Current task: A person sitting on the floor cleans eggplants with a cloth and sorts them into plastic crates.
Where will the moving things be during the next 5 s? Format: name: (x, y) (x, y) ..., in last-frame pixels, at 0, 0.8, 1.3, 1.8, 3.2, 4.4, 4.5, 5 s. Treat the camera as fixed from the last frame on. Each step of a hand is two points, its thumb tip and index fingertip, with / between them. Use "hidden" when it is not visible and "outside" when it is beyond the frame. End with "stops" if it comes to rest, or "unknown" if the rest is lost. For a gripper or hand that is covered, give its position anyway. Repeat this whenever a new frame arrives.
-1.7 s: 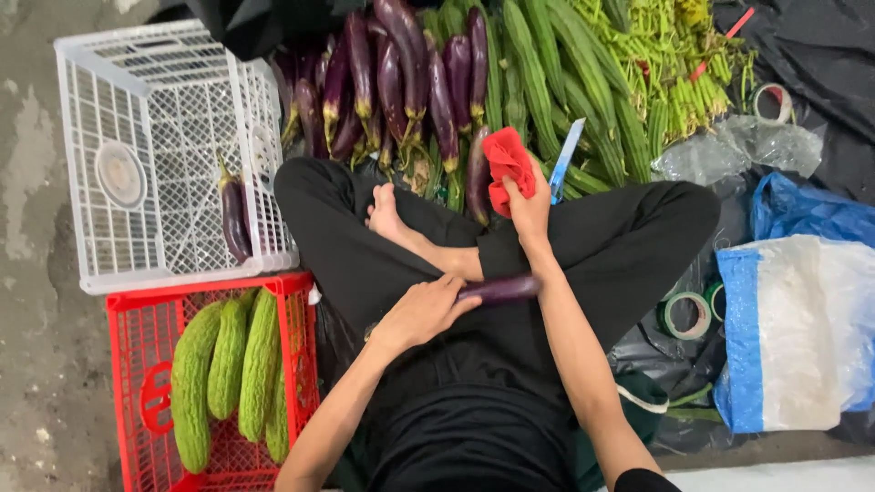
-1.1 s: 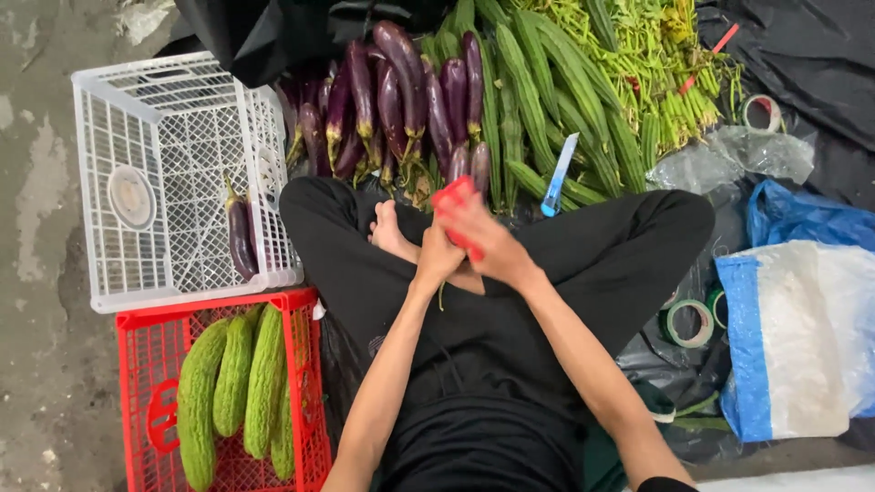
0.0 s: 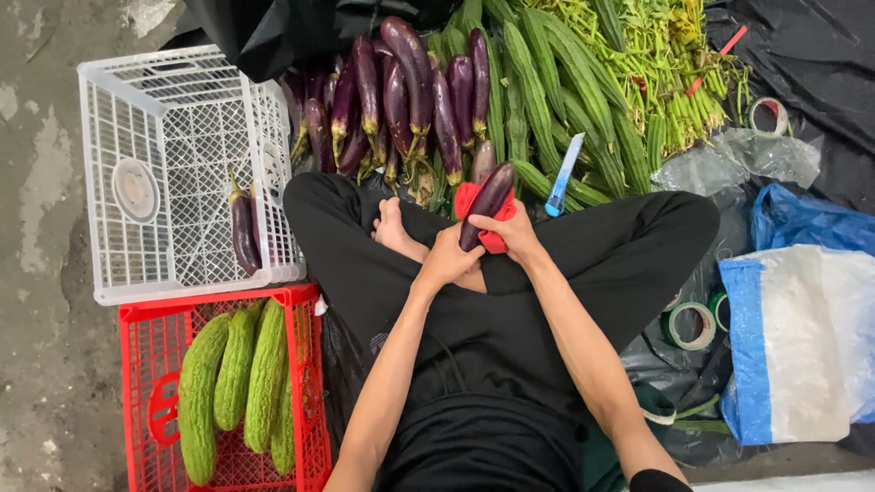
red cloth: (489, 224) (493, 242) (492, 224) (498, 204) (511, 196) (516, 200) (512, 200) (490, 205)
dark purple eggplant: (480, 217) (426, 203) (450, 192) (291, 162) (215, 235) stops
pale purple eggplant: (483, 161) (483, 161) (483, 161) (483, 161) (483, 161) (450, 186) (448, 180) (496, 223)
left hand: (485, 248)/(476, 245) (461, 220)/(410, 186) (474, 216)/(448, 181) (340, 194)/(301, 172) (252, 188)/(253, 165) (475, 226)/(470, 198) (466, 222)/(461, 193) (493, 270)/(497, 255)
right hand: (470, 223)/(479, 205) (474, 209)/(468, 216) (467, 212)/(469, 201) (496, 176)/(496, 175) (523, 174)/(521, 169) (533, 180)/(532, 169) (528, 181)/(527, 168) (484, 215)/(494, 191)

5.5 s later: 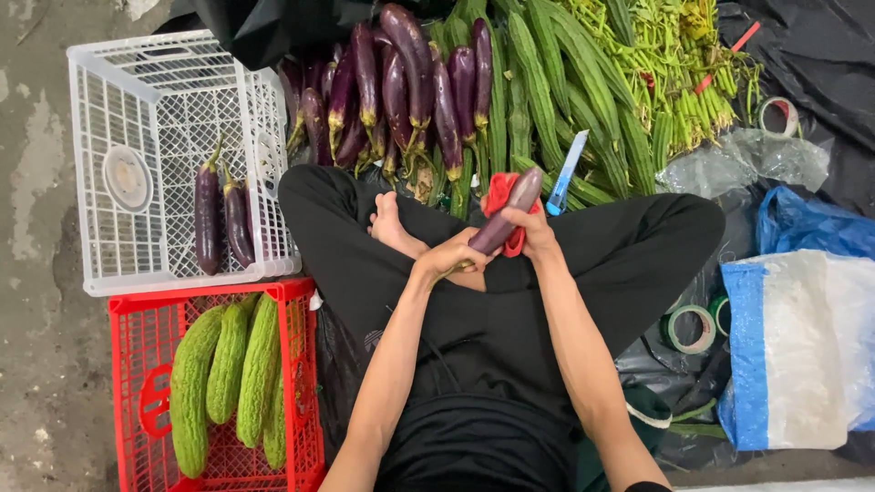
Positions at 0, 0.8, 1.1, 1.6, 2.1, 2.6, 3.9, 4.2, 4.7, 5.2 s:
red cloth: (502, 202) (509, 173) (532, 186) (536, 215) (527, 183) (485, 201) (486, 186) (465, 209) (496, 182) (498, 180)
pale purple eggplant: (503, 219) (494, 225) (503, 224) (505, 233) (487, 235) (464, 200) (472, 229) (474, 197) (476, 229) (479, 223)
left hand: (488, 271)/(484, 258) (494, 261)/(491, 250) (491, 271)/(491, 261) (486, 273)/(489, 266) (481, 201)/(505, 224) (475, 203)/(468, 183) (470, 196)/(476, 177) (462, 196)/(468, 177) (474, 204)/(481, 186) (467, 203)/(474, 185)
right hand: (490, 208)/(504, 177) (508, 180)/(496, 166) (522, 171)/(517, 176) (515, 190)/(504, 202) (513, 176)/(520, 164) (472, 216)/(487, 175) (484, 197)/(495, 160) (464, 220)/(473, 184) (492, 188)/(501, 156) (496, 190)/(501, 162)

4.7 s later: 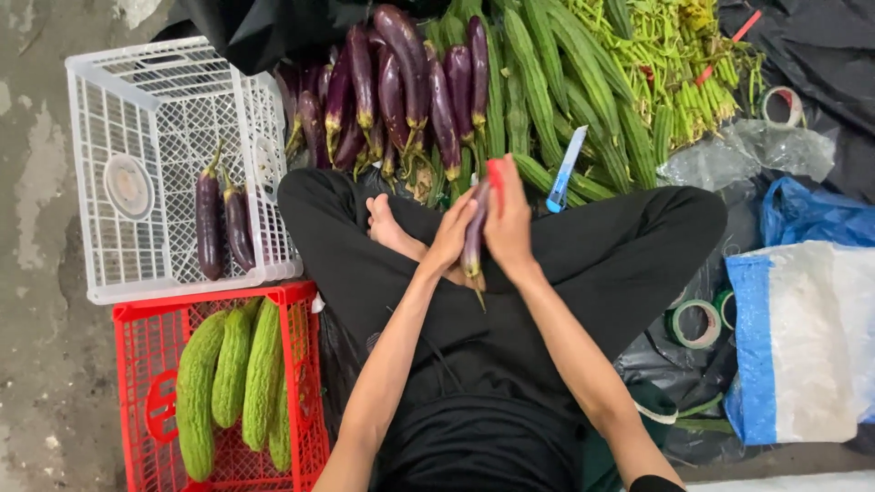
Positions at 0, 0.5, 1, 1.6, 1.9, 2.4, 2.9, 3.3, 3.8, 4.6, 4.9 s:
red cloth: (495, 182) (497, 180) (500, 181) (440, 244) (456, 215) (429, 248) (445, 250) (458, 234) (515, 195) (477, 195) (444, 225)
pale purple eggplant: (474, 230) (477, 221) (476, 230) (449, 205) (456, 223) (461, 217) (459, 214) (466, 224) (482, 234) (466, 217) (444, 203)
left hand: (475, 204)/(481, 186) (467, 203)/(474, 185) (479, 206)/(489, 189) (405, 197)/(403, 203) (446, 215)/(458, 206) (451, 197)/(468, 180) (447, 203)/(462, 180) (442, 199)/(388, 196) (484, 219)/(493, 199) (461, 192)/(461, 182) (388, 181)/(375, 189)
right hand: (491, 188)/(500, 156) (495, 190)/(500, 161) (499, 184)/(491, 158) (428, 292)/(417, 234) (448, 229)/(438, 209) (420, 270)/(419, 255) (442, 239)/(433, 228) (463, 213)/(451, 196) (536, 172)/(506, 172) (468, 209)/(477, 172) (443, 238)/(437, 205)

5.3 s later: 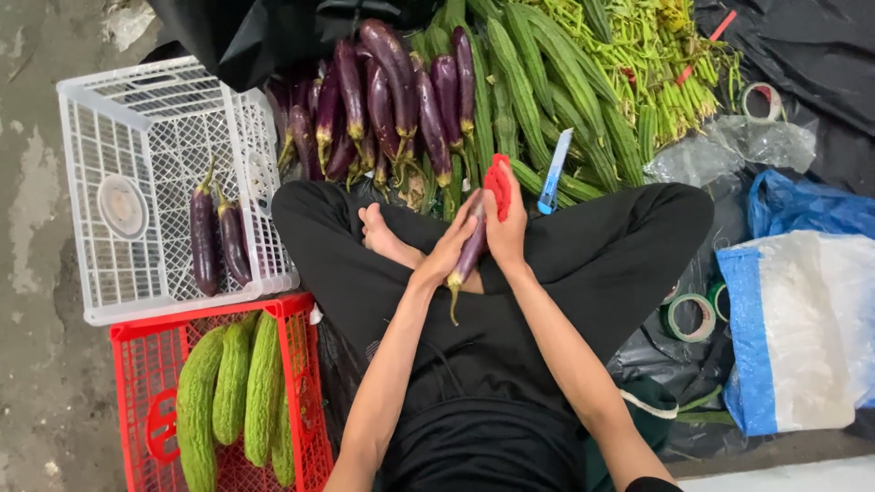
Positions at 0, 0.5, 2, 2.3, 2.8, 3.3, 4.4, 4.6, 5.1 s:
red cloth: (499, 184) (456, 210) (475, 231) (500, 228) (508, 217) (493, 240) (507, 232) (504, 216) (524, 195)
pale purple eggplant: (472, 241) (444, 215) (454, 246) (473, 246) (483, 236) (479, 237) (486, 243) (482, 242) (490, 246)
left hand: (478, 219)/(480, 189) (438, 187)/(434, 169) (459, 225)/(451, 214) (474, 249)/(472, 226) (497, 282)/(476, 221) (488, 270)/(475, 250) (487, 275)/(482, 234) (488, 272)/(477, 237) (489, 288)/(481, 275)
right hand: (489, 193)/(503, 162) (450, 224)/(459, 189) (461, 247)/(473, 208) (467, 246)/(501, 196) (485, 219)/(497, 200) (485, 199)/(483, 244) (498, 208)/(507, 196) (500, 206)/(501, 179) (539, 187)/(528, 176)

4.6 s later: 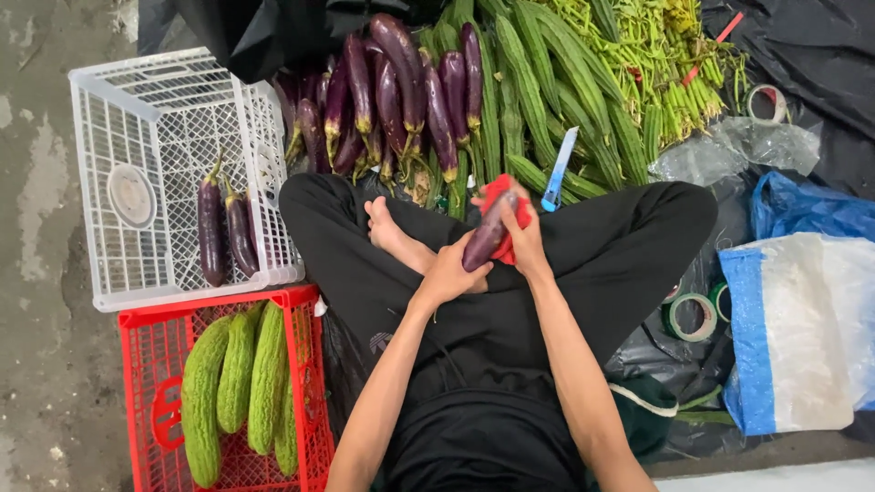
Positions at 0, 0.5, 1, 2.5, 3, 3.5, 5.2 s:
red cloth: (507, 213) (528, 192) (530, 206) (454, 234) (468, 225) (453, 233) (461, 218)
pale purple eggplant: (485, 239) (493, 243) (494, 247) (451, 210) (467, 218) (462, 217) (450, 219)
left hand: (491, 269)/(480, 234) (492, 285)/(484, 272) (496, 290)/(491, 268) (410, 221)/(386, 195) (394, 211)/(390, 214) (397, 217)/(380, 196) (428, 223)/(431, 215)
right hand: (503, 203)/(504, 177) (542, 184)/(531, 174) (509, 215)/(517, 196) (443, 245)/(466, 190) (455, 232)/(477, 199) (464, 234)/(459, 195) (454, 235)/(466, 187)

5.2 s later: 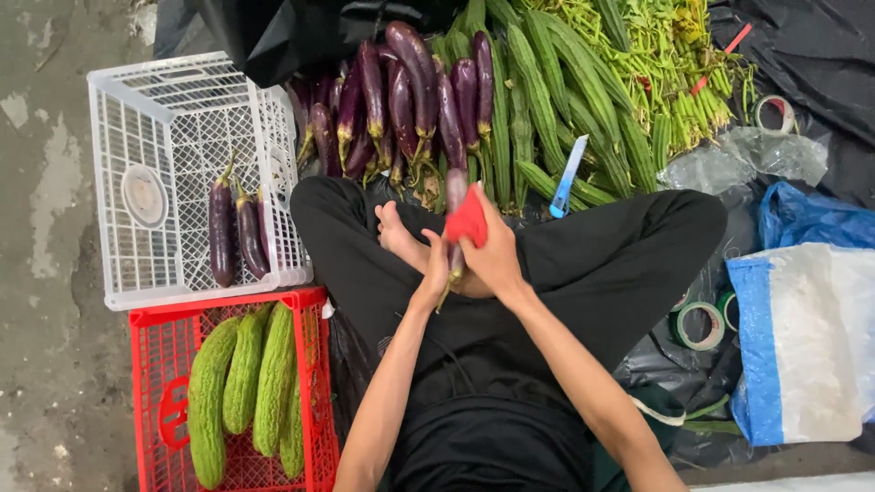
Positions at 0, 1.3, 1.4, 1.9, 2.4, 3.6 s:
red cloth: (468, 221) (480, 262) (499, 228) (472, 278) (498, 219) (472, 257)
pale purple eggplant: (455, 223) (475, 221) (478, 236) (474, 224) (474, 226) (477, 220)
left hand: (434, 227)/(437, 219) (459, 230)/(470, 246) (469, 233)/(482, 249) (467, 240)/(477, 248) (465, 237)/(477, 227) (467, 234)/(481, 225)
right hand: (460, 238)/(473, 191) (500, 304)/(467, 257) (507, 264)/(484, 223) (492, 319)/(459, 279) (498, 235)/(494, 202) (472, 252)/(467, 213)

